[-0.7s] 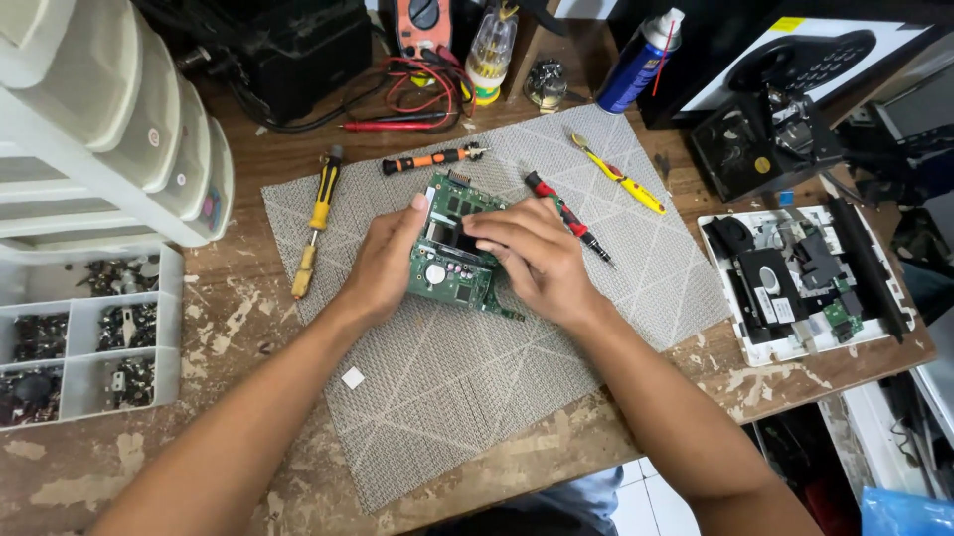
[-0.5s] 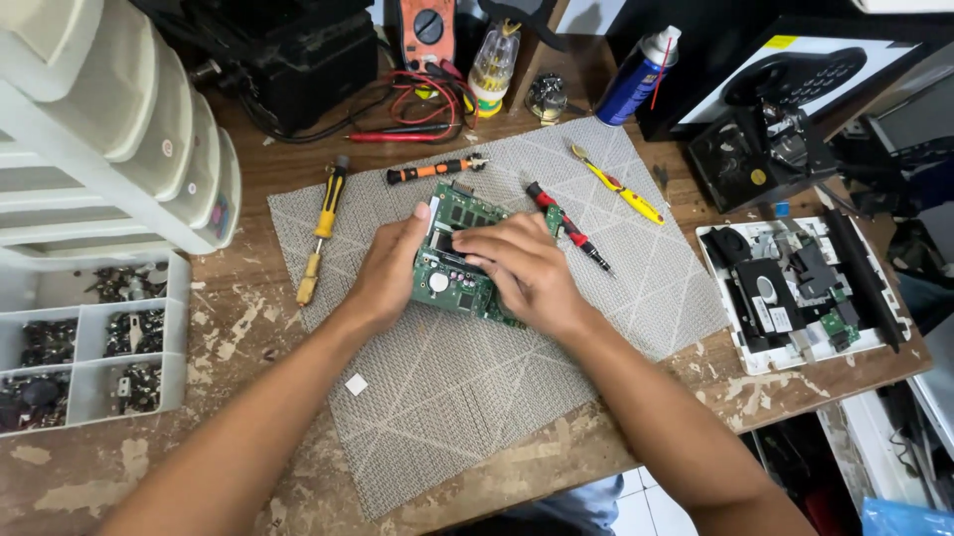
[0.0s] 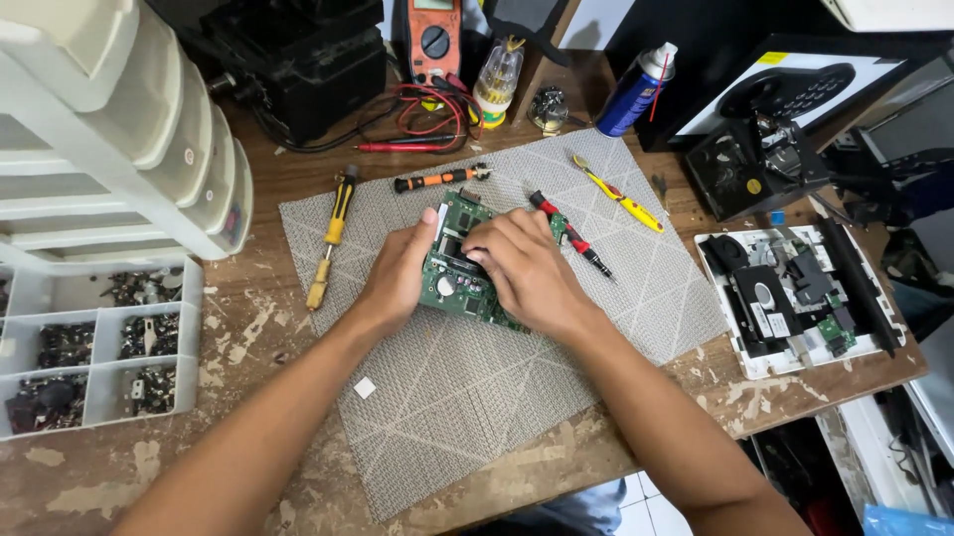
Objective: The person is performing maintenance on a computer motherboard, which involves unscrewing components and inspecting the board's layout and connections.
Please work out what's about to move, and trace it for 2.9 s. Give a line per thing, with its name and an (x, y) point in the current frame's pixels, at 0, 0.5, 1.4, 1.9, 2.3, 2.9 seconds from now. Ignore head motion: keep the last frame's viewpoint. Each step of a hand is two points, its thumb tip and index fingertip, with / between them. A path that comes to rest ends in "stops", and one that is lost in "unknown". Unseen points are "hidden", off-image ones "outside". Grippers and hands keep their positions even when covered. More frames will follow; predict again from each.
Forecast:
green motherboard: (475, 259) (475, 260) (484, 259) (485, 254) (488, 243) (451, 217)
small black plastic strip: hidden hidden hidden (571, 213) (622, 204) (599, 304)
left hand: (414, 226)/(447, 261) (420, 214)/(450, 266) (446, 223)/(456, 260) (476, 252)/(469, 256) (472, 232)/(463, 234) (425, 216)/(415, 205)
right hand: (473, 254)/(465, 252) (471, 261)/(455, 256) (493, 263)/(478, 261) (559, 213)/(551, 215) (617, 192)/(602, 189) (604, 217)/(591, 211)

